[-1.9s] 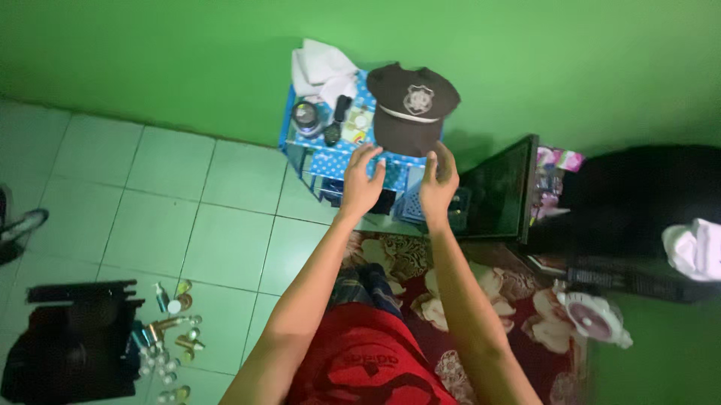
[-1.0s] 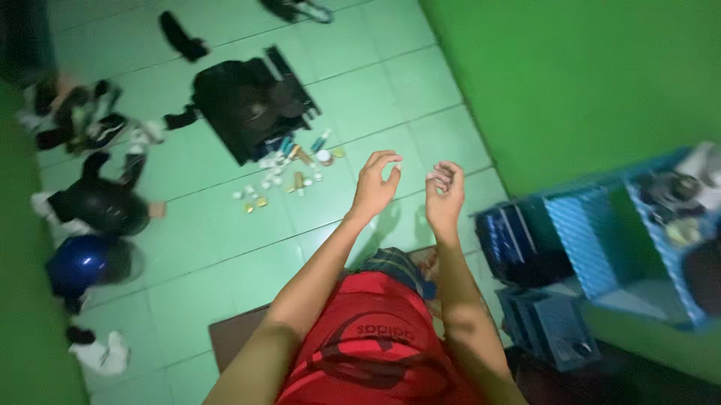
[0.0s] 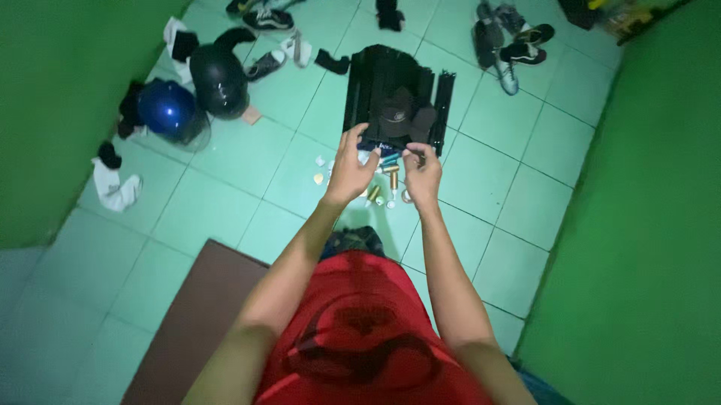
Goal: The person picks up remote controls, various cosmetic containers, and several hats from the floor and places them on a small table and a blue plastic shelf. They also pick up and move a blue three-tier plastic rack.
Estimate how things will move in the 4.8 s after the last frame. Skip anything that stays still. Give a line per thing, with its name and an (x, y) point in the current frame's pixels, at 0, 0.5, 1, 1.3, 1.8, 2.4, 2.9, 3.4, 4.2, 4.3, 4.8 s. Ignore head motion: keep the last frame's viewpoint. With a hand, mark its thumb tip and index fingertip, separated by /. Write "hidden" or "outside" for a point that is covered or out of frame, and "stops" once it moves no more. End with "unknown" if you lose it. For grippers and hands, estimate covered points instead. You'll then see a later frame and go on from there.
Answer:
dark cap with white crest and thin cord: (394, 113) (394, 113) (394, 113) (394, 113) (394, 113) (394, 113) (399, 111) (413, 104) (436, 203) (428, 226) (328, 340)
left hand: (377, 150)/(366, 124) (354, 35)/(353, 18) (378, 24)/(383, 12) (390, 25)/(392, 18) (417, 22)/(422, 17) (401, 47)/(404, 46) (405, 66)/(413, 62) (421, 37)/(430, 36) (415, 60)/(423, 68) (385, 103)/(393, 115) (289, 250)/(289, 268)
right hand: (407, 152)/(409, 148) (392, 72)/(392, 70) (413, 68)/(410, 68) (430, 57)/(427, 60) (447, 45)/(446, 44) (422, 41)/(425, 45) (405, 64)/(407, 67) (423, 64)/(425, 74) (385, 133)/(389, 139) (360, 155)/(367, 161) (243, 260)/(256, 269)

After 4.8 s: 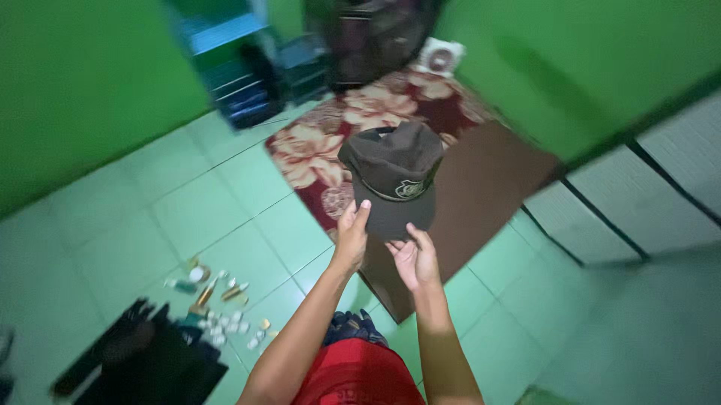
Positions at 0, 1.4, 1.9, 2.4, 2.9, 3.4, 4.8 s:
dark cap with white crest and thin cord: (393, 178) (333, 121) (309, 120) (309, 45) (278, 23) outside outside
left hand: (366, 203)/(375, 194) (316, 113)/(326, 99) (249, 87)/(271, 60) (263, 32)/(281, 23) (249, 17)/(246, 9) outside outside
right hand: (412, 227)/(406, 216) (383, 114)/(369, 111) (369, 109)/(360, 102) (335, 34)/(333, 26) (302, 6)/outside outside outside

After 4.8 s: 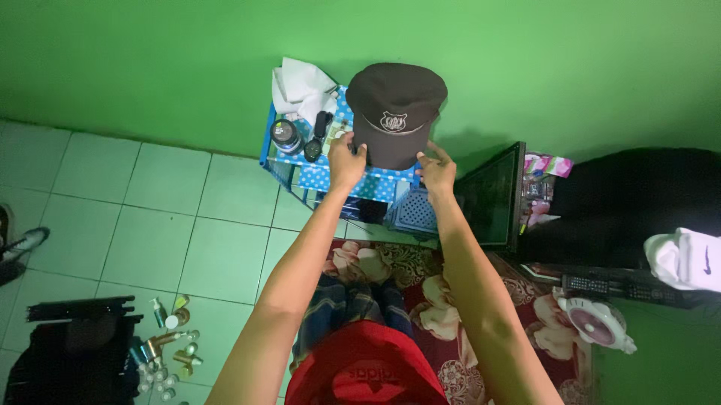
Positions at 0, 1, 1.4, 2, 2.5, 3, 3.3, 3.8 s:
dark cap with white crest and thin cord: (395, 114) (418, 98) stops
left hand: (364, 145)/(352, 133) (293, 237)/(281, 228) (186, 353)/(172, 348) outside outside outside outside outside
right hand: (419, 156)/(428, 145) (326, 224)/(325, 210) (217, 325)/(213, 312) outside outside outside outside outside

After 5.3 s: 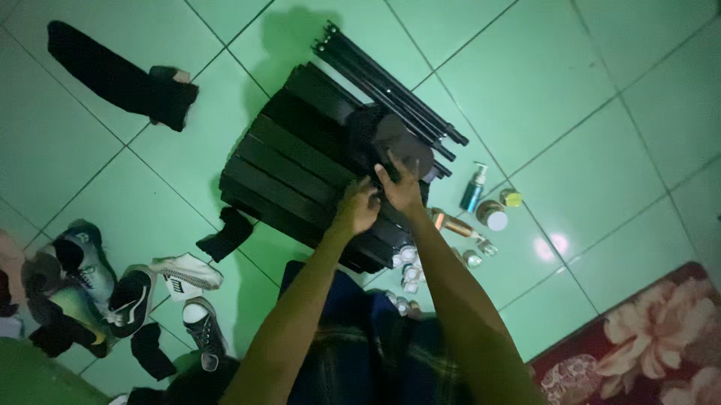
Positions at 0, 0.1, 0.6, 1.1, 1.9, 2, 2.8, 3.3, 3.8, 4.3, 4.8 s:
dark cap with small round logo: (390, 142) (391, 140) (378, 139) (394, 165) (563, 273) (574, 292) outside outside outside outside outside
left hand: (377, 201)/(374, 189) (377, 201)/(374, 190) (380, 201)/(376, 196) (396, 239)/(395, 240) outside outside outside outside outside outside outside
right hand: (379, 169)/(391, 151) (372, 160)/(390, 145) (381, 166)/(399, 156) (421, 286)/(459, 240) outside outside outside outside outside outside outside

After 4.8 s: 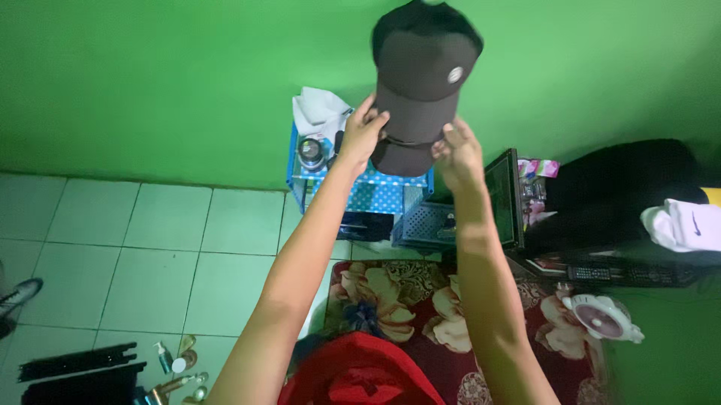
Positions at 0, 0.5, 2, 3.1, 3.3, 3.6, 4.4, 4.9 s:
dark cap with small round logo: (422, 77) (413, 105) (398, 125) (384, 118) stops
left hand: (386, 117)/(379, 94) (387, 122)/(378, 98) (383, 137)/(368, 130) (193, 372)/(179, 364) outside outside (386, 344)/(375, 336) (374, 352)/(359, 341)
right hand: (449, 128)/(449, 117) (441, 130)/(446, 121) (423, 148)/(434, 141) (224, 347)/(223, 332) outside outside (460, 314)/(456, 304) (423, 315)/(418, 300)

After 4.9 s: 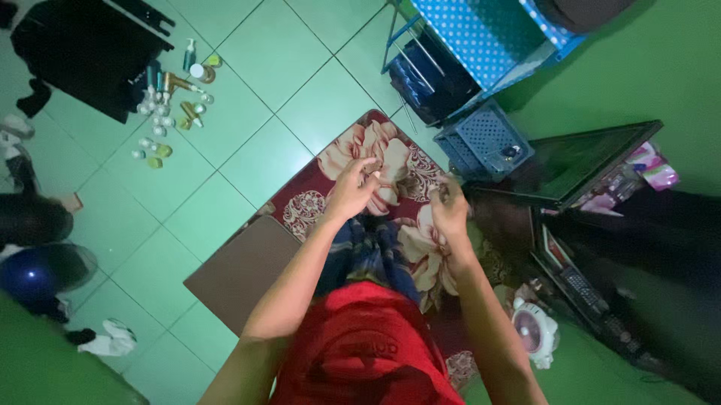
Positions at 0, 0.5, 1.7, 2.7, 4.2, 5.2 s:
blue three-tier plastic rack: (484, 142) (484, 142) (447, 131) (445, 129) (330, 103) (262, 59)
left hand: (377, 176)/(372, 159) (393, 149)/(392, 140) (406, 127)/(408, 119) (404, 124)/(406, 117) (287, 123)/(285, 115) (242, 99)/(237, 92)
right hand: (434, 191)/(440, 178) (431, 190)/(439, 183) (429, 164)/(438, 166) (431, 162)/(438, 161) (346, 138)/(349, 136) (298, 90)/(305, 89)

